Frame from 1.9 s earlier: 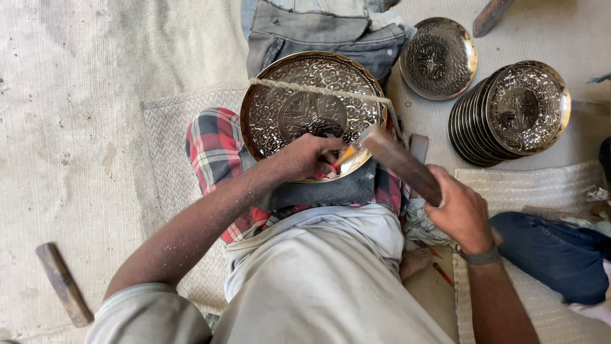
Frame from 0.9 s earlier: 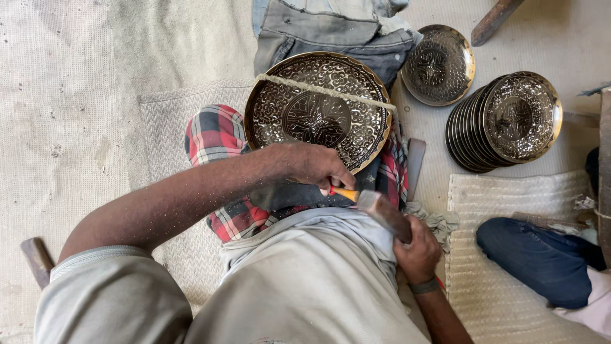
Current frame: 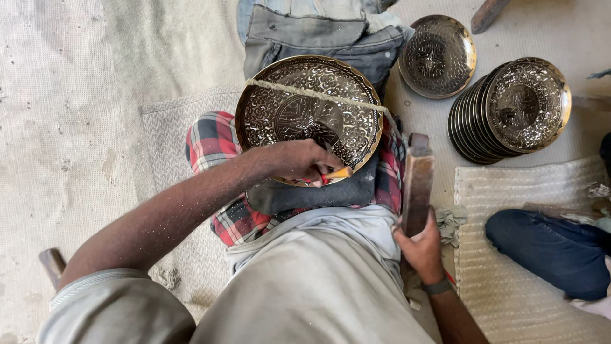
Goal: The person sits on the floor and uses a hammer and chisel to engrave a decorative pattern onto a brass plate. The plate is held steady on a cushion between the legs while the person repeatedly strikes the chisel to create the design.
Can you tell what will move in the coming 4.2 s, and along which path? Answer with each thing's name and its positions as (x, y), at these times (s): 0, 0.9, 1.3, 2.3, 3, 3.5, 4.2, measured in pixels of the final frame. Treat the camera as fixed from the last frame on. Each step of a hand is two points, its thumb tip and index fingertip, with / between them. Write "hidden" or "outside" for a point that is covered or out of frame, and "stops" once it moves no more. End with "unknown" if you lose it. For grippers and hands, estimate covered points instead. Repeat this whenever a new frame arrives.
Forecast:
orange and red chisel: (335, 175) (327, 158) (333, 153) (334, 157) (334, 157) (334, 160) (331, 168)
wooden striking stick: (416, 196) (389, 194) (410, 156) (408, 148) (457, 147) (447, 156) (411, 181)
left hand: (320, 183)/(346, 169) (320, 173)/(333, 151) (335, 169)/(335, 140) (334, 174)/(336, 146) (331, 175)/(335, 149) (328, 178)/(334, 153) (326, 184)/(335, 158)
right hand: (396, 226)/(412, 207) (395, 224)/(407, 191) (410, 191)/(428, 152) (417, 179)/(424, 134) (423, 178)/(439, 155) (413, 188)/(428, 166) (408, 211)/(419, 177)

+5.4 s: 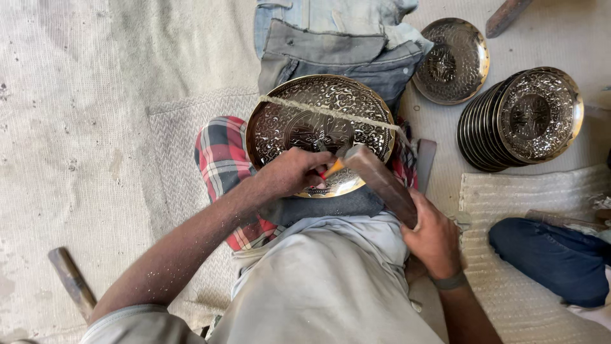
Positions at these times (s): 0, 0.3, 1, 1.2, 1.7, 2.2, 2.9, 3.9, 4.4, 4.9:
large engraved brass plate: (320, 136) (320, 136) (320, 136) (320, 136) (320, 136) (320, 136) (316, 108) stops
orange and red chisel: (332, 169) (330, 169) (327, 171) (328, 168) (327, 169) (310, 134) (244, 123) (373, 134) (376, 160) (375, 150)
wooden striking stick: (387, 191) (397, 192) (383, 196) (429, 184) (439, 186) (406, 184) (417, 60) (456, 160) (450, 184) (514, 197)
left hand: (323, 184)/(334, 160) (324, 185)/(333, 161) (318, 186)/(330, 163) (319, 186)/(331, 163) (317, 184)/(332, 164) (302, 149)/(307, 133) (254, 135)/(240, 116) (365, 154)/(377, 122) (361, 169)/(388, 152) (362, 167)/(380, 142)
right hand: (403, 225)/(413, 191) (399, 223)/(411, 190) (399, 227)/(409, 194) (399, 213)/(414, 197) (401, 213)/(418, 198) (391, 208)/(404, 191) (387, 105)/(416, 77) (429, 190)/(457, 158) (443, 205)/(464, 187) (457, 206)/(490, 192)

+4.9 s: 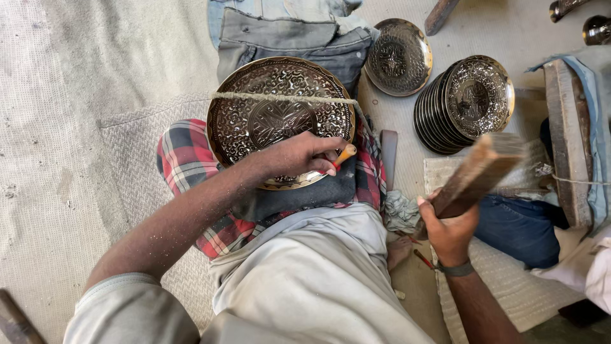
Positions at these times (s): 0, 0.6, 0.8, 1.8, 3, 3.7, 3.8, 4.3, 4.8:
orange and red chisel: (343, 158) (341, 180) (344, 168) (340, 159) (326, 157) (334, 185) (335, 189) (333, 187) (329, 175)
wooden striking stick: (466, 185) (398, 199) (415, 205) (444, 181) (393, 163) (420, 206) (388, 208) (408, 204) (395, 188)
left hand: (334, 175)/(347, 150) (331, 184)/(354, 173) (332, 180)/(350, 163) (330, 178)/(345, 158) (318, 173)/(330, 149) (321, 191)/(343, 182) (320, 193)/(342, 185) (321, 191)/(342, 184) (315, 185)/(338, 171)
right hand: (421, 200)/(447, 184) (411, 214)/(425, 192) (412, 213)/(431, 194) (412, 204)/(433, 189) (411, 188)/(412, 152) (395, 217)/(409, 202) (392, 221)/(404, 204) (388, 219)/(405, 200) (391, 216)/(403, 192)

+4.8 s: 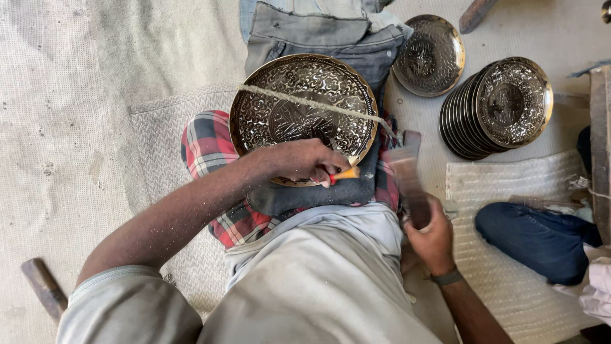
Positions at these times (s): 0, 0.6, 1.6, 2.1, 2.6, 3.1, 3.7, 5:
large engraved brass plate: (304, 119) (304, 119) (324, 91) (315, 112) stops
orange and red chisel: (344, 175) (337, 166) (269, 31) (348, 128) (365, 157) (363, 170) (360, 162) (352, 182)
wooden striking stick: (411, 193) (418, 178) (379, 57) (425, 122) (470, 199) (419, 191) (423, 176) (418, 206)
left hand: (328, 184)/(353, 172) (322, 182)/(343, 159) (260, 62)/(257, 30) (348, 148)/(350, 124) (355, 172)/(378, 150) (350, 179)/(375, 163) (348, 175)/(368, 151) (338, 185)/(363, 178)
right hand: (404, 222)/(419, 198) (408, 210)/(420, 180) (384, 95)/(407, 58) (398, 151)/(415, 126) (429, 211)/(442, 200) (431, 212)/(443, 189) (431, 205)/(446, 175) (414, 223)/(435, 202)

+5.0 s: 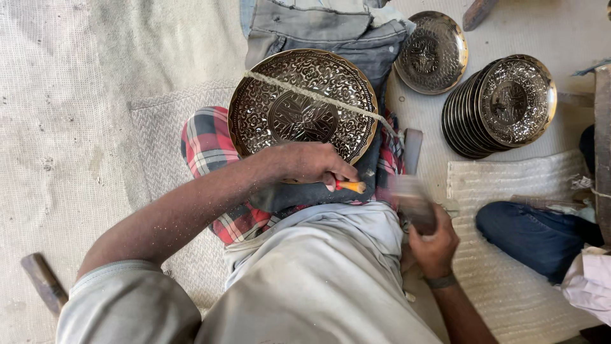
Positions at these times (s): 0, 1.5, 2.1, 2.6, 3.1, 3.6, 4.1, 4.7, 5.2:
orange and red chisel: (348, 185) (341, 171) (336, 162) (328, 143) (335, 149) (339, 153) (337, 154) (334, 156) (333, 158)
wooden striking stick: (416, 208) (396, 193) (401, 186) (417, 164) (428, 147) (430, 154) (429, 162) (416, 156) (409, 165)
left hand: (334, 188)/(360, 181) (325, 185)/(349, 164) (322, 176)/(337, 155) (335, 160)/(327, 133) (339, 165)/(334, 137) (341, 167)/(335, 140) (338, 170)/(334, 142) (337, 173)/(335, 144) (335, 175)/(334, 148)
right hand: (412, 226)/(434, 205) (409, 217)/(417, 188) (413, 211)/(417, 182) (397, 202)/(420, 166) (445, 163)/(431, 132) (445, 170)/(435, 138) (444, 178)/(435, 144) (425, 184)/(432, 145) (427, 191)/(428, 155)

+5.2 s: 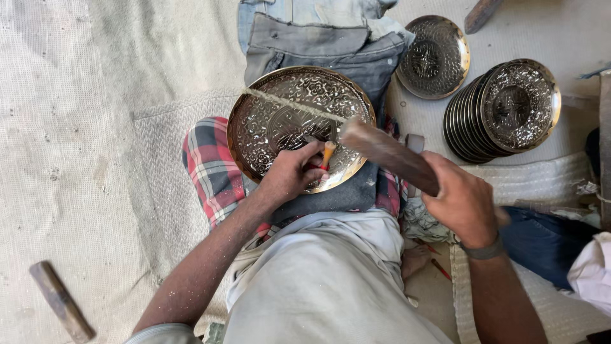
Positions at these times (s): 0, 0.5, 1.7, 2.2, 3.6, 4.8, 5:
large engraved brass plate: (302, 129) (302, 129) (302, 129) (302, 129) (302, 129) (304, 90) (298, 82)
orange and red chisel: (327, 158) (328, 160) (331, 160) (328, 164) (323, 175) (248, 24) (246, 8)
wooden striking stick: (406, 165) (402, 172) (412, 169) (433, 175) (381, 200) (394, 56) (371, 25)
left hand: (328, 175)/(328, 148) (327, 177)/(330, 151) (321, 182)/(329, 157) (316, 182)/(328, 155) (312, 187)/(327, 165) (249, 52)/(239, 21) (248, 36)/(239, 2)
right hand: (424, 192)/(425, 155) (422, 201)/(422, 165) (410, 203)/(422, 173) (402, 203)/(418, 186) (399, 228)/(407, 200) (378, 96)/(404, 63) (378, 73)/(397, 29)

